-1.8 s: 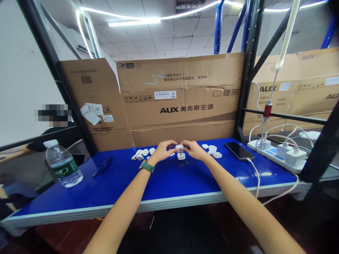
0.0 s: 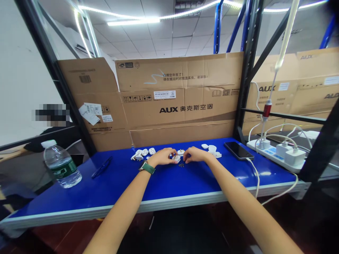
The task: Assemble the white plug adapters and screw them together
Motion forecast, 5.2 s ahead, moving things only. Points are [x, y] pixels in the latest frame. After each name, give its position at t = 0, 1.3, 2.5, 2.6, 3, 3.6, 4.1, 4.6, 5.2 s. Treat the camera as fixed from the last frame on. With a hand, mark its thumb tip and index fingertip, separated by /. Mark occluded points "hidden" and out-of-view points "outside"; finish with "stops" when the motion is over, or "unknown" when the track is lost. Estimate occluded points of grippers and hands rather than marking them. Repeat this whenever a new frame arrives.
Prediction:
right hand: [187, 163]/[184, 163] [183, 156]/[179, 155] [182, 158]/[179, 158] [182, 158]/[179, 158] [181, 158]/[179, 158] [181, 158]/[179, 159] [181, 157]/[178, 157] [182, 158]/[178, 157] [178, 148]/[181, 153]

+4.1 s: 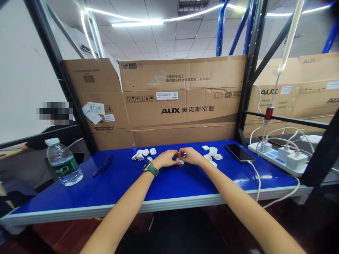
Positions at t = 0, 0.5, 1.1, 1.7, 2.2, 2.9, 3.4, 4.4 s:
right hand: [182, 158]/[179, 158] [183, 159]/[179, 158] [179, 149]/[182, 154] [188, 136]/[194, 149] [185, 139]/[191, 150] [186, 138]/[192, 150] stops

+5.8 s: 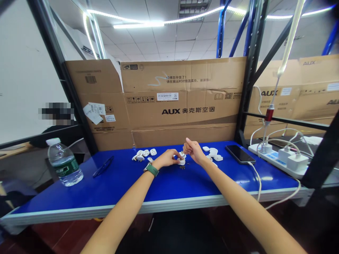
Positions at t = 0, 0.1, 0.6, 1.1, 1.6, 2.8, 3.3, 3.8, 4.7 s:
right hand: [187, 138]/[193, 150] [187, 138]/[193, 150] [186, 139]/[192, 151] [185, 140]/[191, 152] [185, 140]/[191, 152] [183, 142]/[190, 154] [182, 143]/[189, 155] stops

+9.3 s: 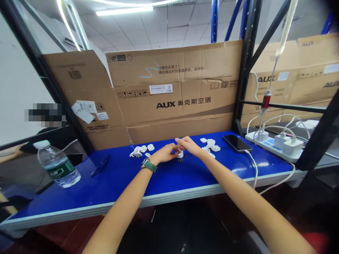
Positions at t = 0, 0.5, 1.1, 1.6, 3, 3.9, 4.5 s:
right hand: [176, 139]/[185, 150] [182, 131]/[186, 142] [190, 125]/[190, 139] [189, 125]/[191, 139] [182, 153]/[180, 152] [181, 153]/[179, 153] [181, 150]/[180, 151]

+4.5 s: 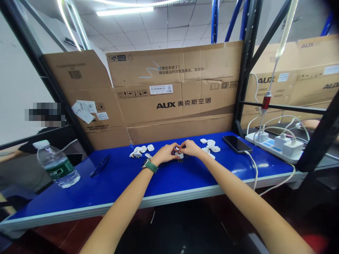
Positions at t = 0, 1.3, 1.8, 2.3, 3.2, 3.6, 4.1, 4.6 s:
small screwdriver: [180, 147] [182, 146] [182, 146] [181, 147] [183, 145] [183, 143] stops
left hand: [180, 159]/[180, 149] [180, 159]/[181, 152] [180, 159]/[181, 153] [181, 158]/[183, 151] [182, 156]/[181, 151] [180, 151]/[181, 150] [180, 148]/[181, 147] [180, 147]/[180, 147]
right hand: [181, 150]/[180, 151] [185, 130]/[188, 141] [184, 131]/[187, 141] [183, 133]/[188, 143] [187, 129]/[191, 140] [191, 127]/[193, 139] [195, 124]/[197, 136] [197, 123]/[198, 136]

